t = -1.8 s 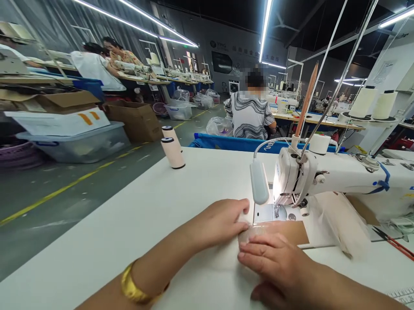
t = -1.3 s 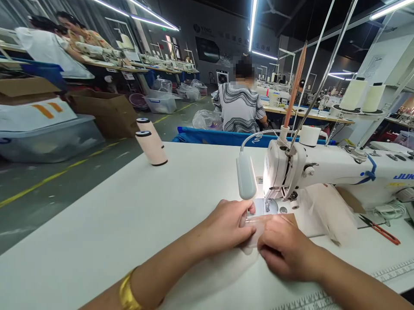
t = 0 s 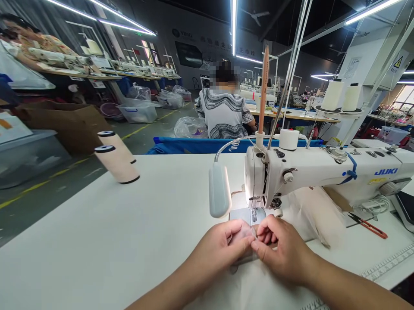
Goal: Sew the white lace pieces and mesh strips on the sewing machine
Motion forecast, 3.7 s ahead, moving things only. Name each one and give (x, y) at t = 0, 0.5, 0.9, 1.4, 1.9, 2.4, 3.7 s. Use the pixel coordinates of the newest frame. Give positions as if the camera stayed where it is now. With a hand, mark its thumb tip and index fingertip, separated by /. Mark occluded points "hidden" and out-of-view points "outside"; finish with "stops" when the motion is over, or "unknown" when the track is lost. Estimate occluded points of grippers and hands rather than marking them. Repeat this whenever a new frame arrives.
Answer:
sheer white mesh fabric piece: (250, 245) (253, 243) (252, 243) (255, 244) (258, 244) (257, 237) (252, 227)
left hand: (255, 236)/(241, 247) (256, 238)/(238, 253) (258, 239)/(248, 249) (245, 234)/(251, 232) (247, 236)/(255, 246) (246, 230)/(256, 237) unknown
right hand: (254, 247)/(261, 242) (258, 240)/(262, 244) (261, 237)/(262, 244) (264, 234)/(265, 237) (263, 233)/(263, 244) (267, 227)/(264, 235) (264, 225)/(257, 229)

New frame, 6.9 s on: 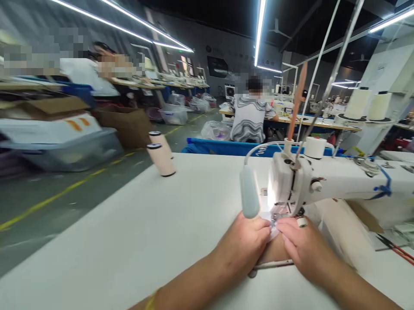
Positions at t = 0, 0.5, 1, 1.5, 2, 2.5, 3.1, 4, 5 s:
sheer white mesh fabric piece: (274, 229) (276, 236) (278, 243) (278, 238) (279, 237) (279, 237) (280, 237) (277, 225) (268, 213)
left hand: (268, 231)/(269, 246) (283, 261)/(268, 246) (281, 274)/(264, 263) (271, 248)/(273, 251) (269, 244)/(273, 247) (269, 245)/(276, 247) (270, 245)/(276, 248) (269, 235)/(275, 241) unknown

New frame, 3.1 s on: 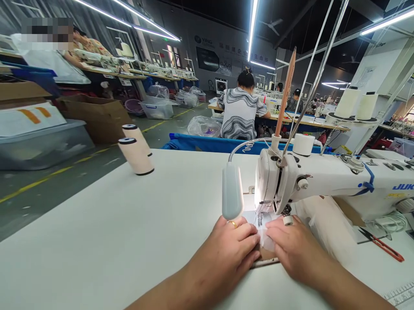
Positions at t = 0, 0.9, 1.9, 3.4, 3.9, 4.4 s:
sheer white mesh fabric piece: (265, 237) (261, 225) (253, 213) (283, 239) (289, 255) (279, 300)
left hand: (253, 246)/(260, 249) (252, 236)/(259, 241) unknown
right hand: (281, 242)/(272, 248) (279, 242)/(270, 248) (278, 233)/(261, 230) outside (301, 268)/(292, 260) outside/(273, 265)

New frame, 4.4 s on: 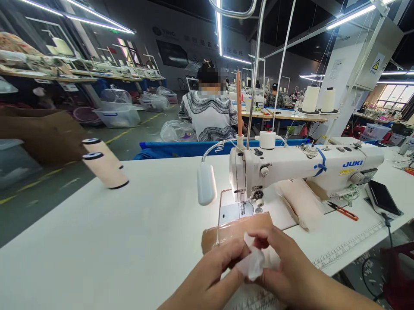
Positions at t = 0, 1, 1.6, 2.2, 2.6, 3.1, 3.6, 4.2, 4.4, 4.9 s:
sheer white mesh fabric piece: (253, 263) (236, 256) (241, 255) (242, 247) (243, 248) (242, 251) (244, 250) (244, 247) (246, 246) (248, 238)
right hand: (245, 281)/(249, 241) (245, 276)/(250, 255) (240, 258)/(255, 247) (239, 242)/(248, 233) (242, 236)/(247, 235) (244, 238)/(247, 238) (246, 235)/(250, 235) (250, 227)/(246, 225) (251, 225)/(247, 225) (253, 222)/(248, 227)

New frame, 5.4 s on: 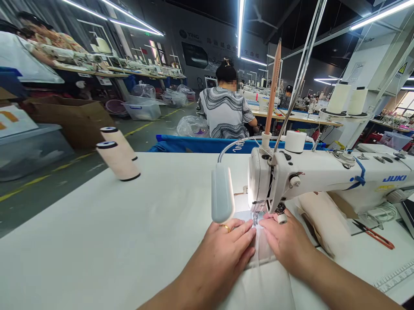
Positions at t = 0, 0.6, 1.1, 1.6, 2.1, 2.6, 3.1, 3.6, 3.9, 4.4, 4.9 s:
sheer white mesh fabric piece: (261, 253) (258, 258) (260, 258) (259, 255) (258, 255) (258, 253) (258, 231) (256, 228) (257, 232) (259, 247) (257, 244)
left hand: (246, 242)/(255, 240) (236, 278)/(246, 277) (237, 266)/(245, 276) (243, 257)/(255, 262) (246, 258)/(253, 265) (246, 256)/(256, 264) (247, 232)/(247, 242) (254, 235)/(249, 246) (259, 237)/(249, 253) (250, 263)/(259, 280) (252, 244)/(258, 256)
right hand: (269, 231)/(262, 232) (264, 293)/(269, 268) outside/(267, 261) (256, 306)/(264, 260) (259, 298)/(260, 255) (256, 285)/(264, 258) (270, 226)/(269, 239) (271, 220)/(271, 231) (271, 222)/(274, 239) (261, 277)/(274, 270) (257, 255)/(273, 259)

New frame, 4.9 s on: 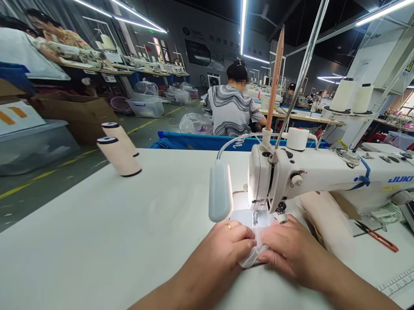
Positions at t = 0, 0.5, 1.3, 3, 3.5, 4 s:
sheer white mesh fabric piece: (256, 243) (252, 233) (258, 238) (257, 227) (254, 239) (260, 246)
left hand: (252, 243)/(257, 256) (251, 230)/(252, 246) (242, 250)/(250, 265) unknown
right hand: (257, 255)/(273, 259) (265, 235)/(263, 242) (256, 265)/(272, 262) (264, 240)/(262, 233) (263, 250)/(259, 254) (275, 248)/(274, 256)

